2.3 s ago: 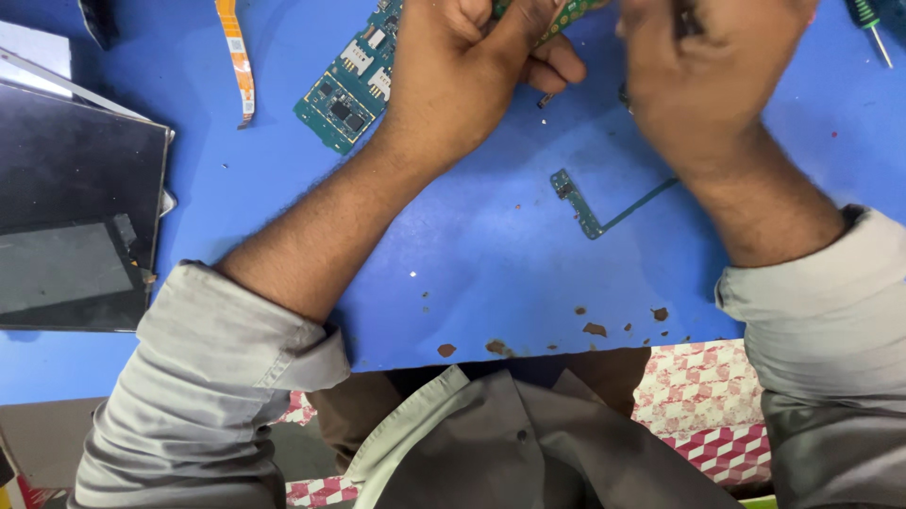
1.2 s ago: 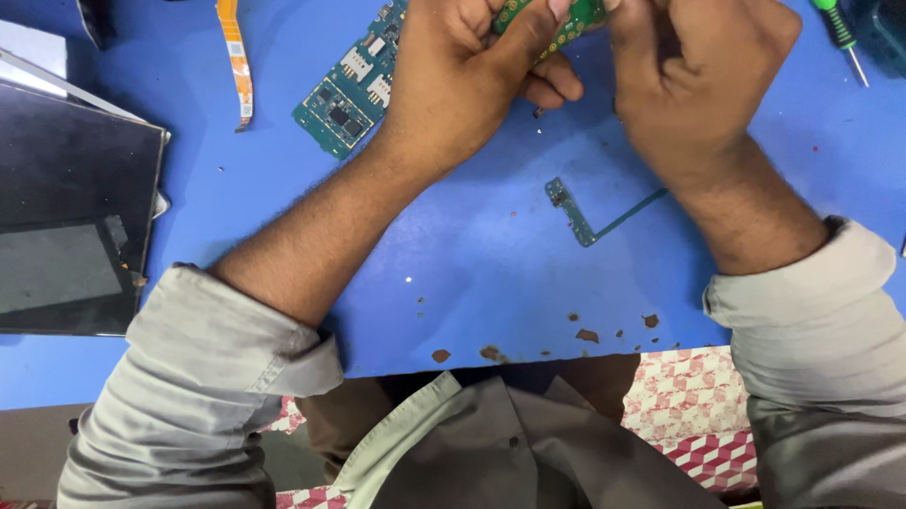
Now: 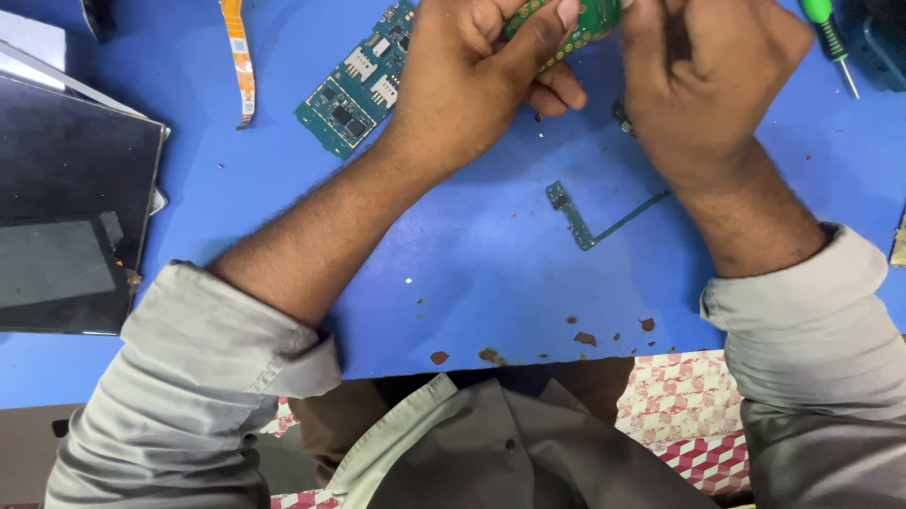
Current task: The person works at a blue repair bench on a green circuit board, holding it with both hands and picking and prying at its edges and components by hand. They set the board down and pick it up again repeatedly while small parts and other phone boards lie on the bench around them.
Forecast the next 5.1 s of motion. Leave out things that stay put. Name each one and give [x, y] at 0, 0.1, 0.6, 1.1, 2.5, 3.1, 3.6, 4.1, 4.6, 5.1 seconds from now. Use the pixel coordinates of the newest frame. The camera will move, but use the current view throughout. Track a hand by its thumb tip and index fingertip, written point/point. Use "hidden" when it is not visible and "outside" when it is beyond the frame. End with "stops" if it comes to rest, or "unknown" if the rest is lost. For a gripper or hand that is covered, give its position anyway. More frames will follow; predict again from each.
green circuit board with gold contacts: [575, 21] [575, 24] [570, 15] [567, 11] [555, 3] outside outside outside outside [559, 7]
left hand: [566, 9]/[584, 17] [567, 8]/[583, 16] [568, 5]/outside [567, 2]/outside [563, 1]/outside outside outside outside outside outside/[582, 3]
right hand: [657, 7]/[661, 21] [657, 4]/[659, 19] outside/[642, 5] outside outside outside outside/[633, 0] outside/[622, 10] outside/[617, 16] outside/[638, 13]

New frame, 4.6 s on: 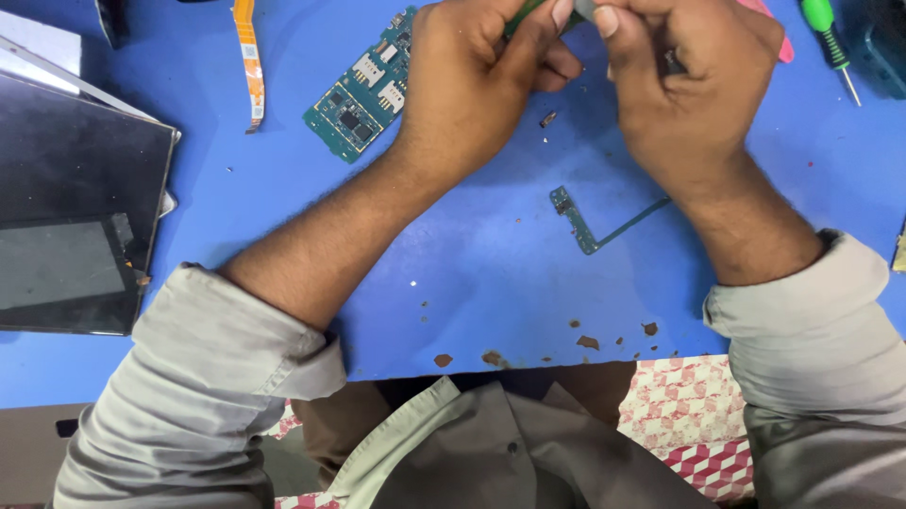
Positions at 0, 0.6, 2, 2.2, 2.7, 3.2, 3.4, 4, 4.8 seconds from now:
green circuit board with gold contacts: [545, 13] [568, 22] [584, 18] stops
small grey metal scraper blade: [585, 9] hidden hidden hidden hidden hidden hidden outside outside
left hand: [567, 1]/outside [569, 11]/[590, 18] [570, 13]/[593, 14] [568, 15]/[595, 13] [573, 17]/[601, 2] [572, 20]/outside [572, 21]/outside [571, 15]/outside [579, 22]/outside
right hand: [630, 10]/[625, 31] [657, 2]/[646, 29] outside/[681, 28] outside/[679, 22] outside/[682, 14] outside/[673, 7] outside/[672, 2] outside outside

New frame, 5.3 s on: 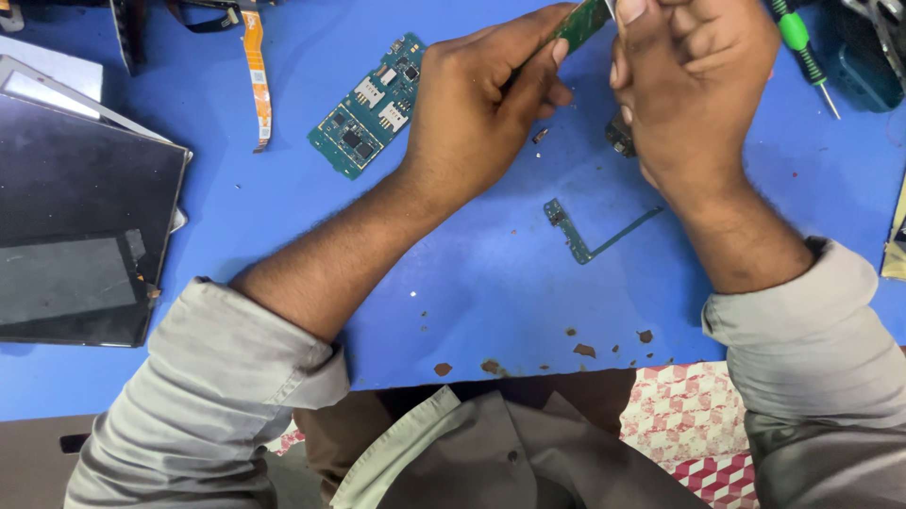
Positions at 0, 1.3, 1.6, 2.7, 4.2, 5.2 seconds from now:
small grey metal scraper blade: [610, 7] hidden hidden hidden hidden [630, 9]
left hand: [560, 45]/outside [561, 41]/[580, 1] [561, 41]/[580, 6] [550, 29]/[571, 20] [550, 31]/[572, 18] [567, 50]/[588, 21]
right hand: outside/[619, 26] [638, 18]/[635, 16] [629, 30]/[626, 25] [621, 35]/[621, 23] outside/[717, 24] outside/[637, 49]

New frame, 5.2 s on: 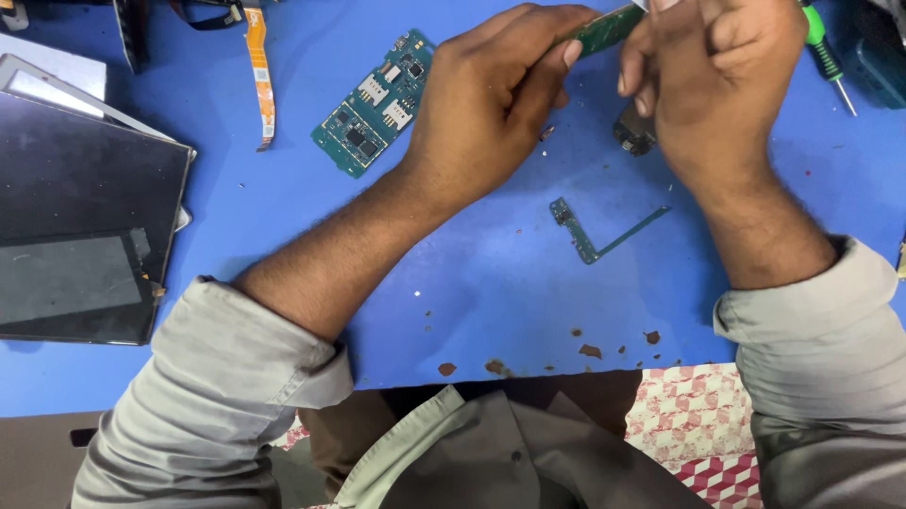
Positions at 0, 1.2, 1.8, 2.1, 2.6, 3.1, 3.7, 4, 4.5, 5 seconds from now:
green circuit board with gold contacts: [586, 40] [560, 26] [572, 25] [572, 26] [573, 24] [566, 21] [575, 19] stops
small grey metal scraper blade: [640, 4] [599, 9] [598, 7] [598, 6] [603, 7] [608, 8] [600, 12] [600, 14] [605, 3] [604, 3]
left hand: [574, 46]/[596, 17] [567, 31]/outside [575, 38]/outside [573, 37]/outside [571, 31]/outside [575, 35]/outside [576, 36]/outside [573, 37]/outside [572, 34]/outside [572, 39]/outside
right hand: outside/[646, 45] [632, 45]/[642, 19] [642, 14]/[641, 22] [633, 25]/[632, 38] [644, 20]/[640, 25] [621, 18]/[632, 38] [629, 24]/[632, 34] [624, 18]/[632, 42] [619, 15]/[629, 39] [614, 21]/[620, 39]

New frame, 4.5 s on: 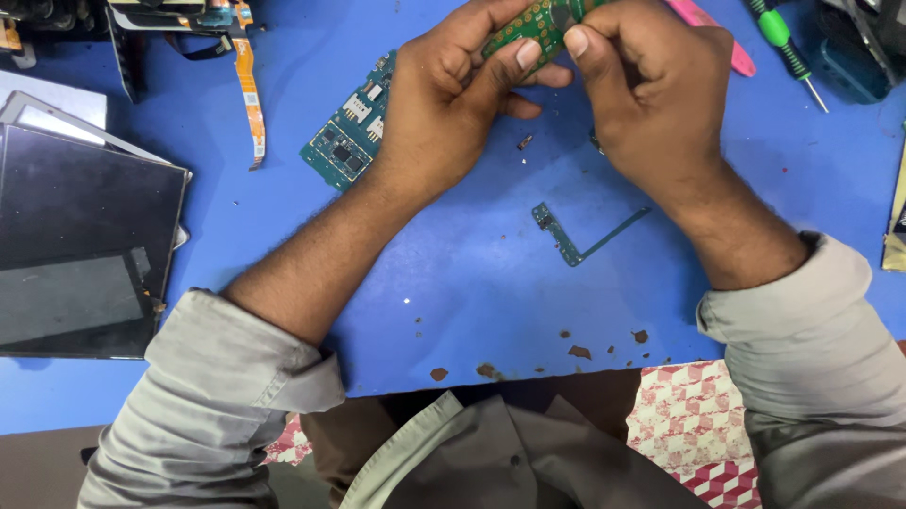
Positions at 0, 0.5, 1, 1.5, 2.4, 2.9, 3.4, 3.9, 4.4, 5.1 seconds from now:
small grey metal scraper blade: [562, 17] [561, 16] [573, 3] [555, 6] [553, 18] [556, 19] [551, 28] [556, 18] [550, 30] [550, 31]
left hand: [532, 46]/[547, 1] [534, 52]/outside [526, 39]/outside [526, 36]/outside [531, 43]/outside [530, 40]/[546, 2] [531, 42]/outside [527, 36]/outside [529, 36]/outside [531, 44]/[545, 9]
right hand: [575, 27]/[588, 49] [571, 33]/[580, 49] [586, 28]/[599, 33] [566, 35]/[574, 13] [574, 34]/[576, 28] [573, 31]/[578, 18] [569, 41]/[568, 28] [576, 32]/[577, 31] [573, 37]/[572, 30] [567, 38]/[568, 37]

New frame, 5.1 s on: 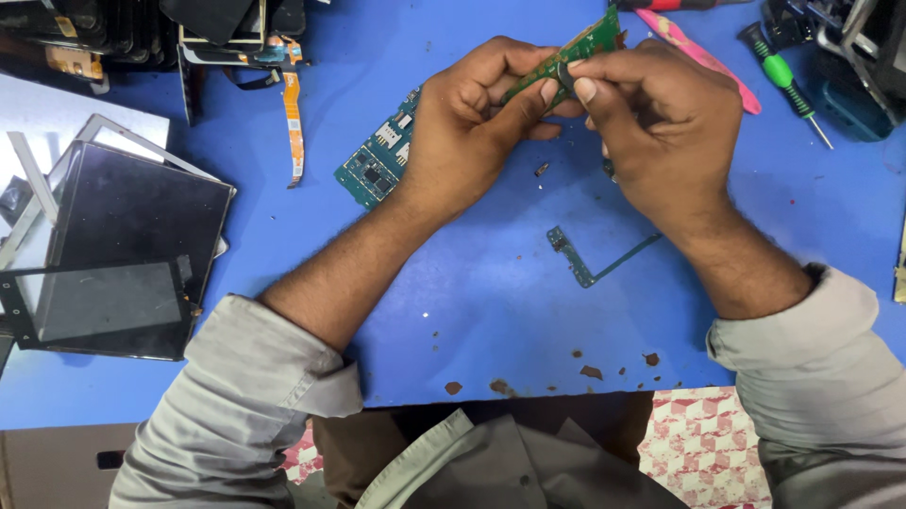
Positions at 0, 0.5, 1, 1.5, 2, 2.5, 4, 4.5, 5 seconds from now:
left hand: [547, 86]/[560, 54] [545, 88]/[557, 63] [546, 88]/[557, 66] [549, 88]/[557, 71] [548, 91]/[560, 70] [548, 89]/[560, 64] [549, 91]/[556, 76] stops
right hand: [580, 81]/[581, 80] [579, 81]/[582, 82] [573, 84]/[577, 81] [578, 86]/[578, 82] [578, 88]/[580, 85] [591, 70]/[599, 70] [572, 84]/[583, 84] stops

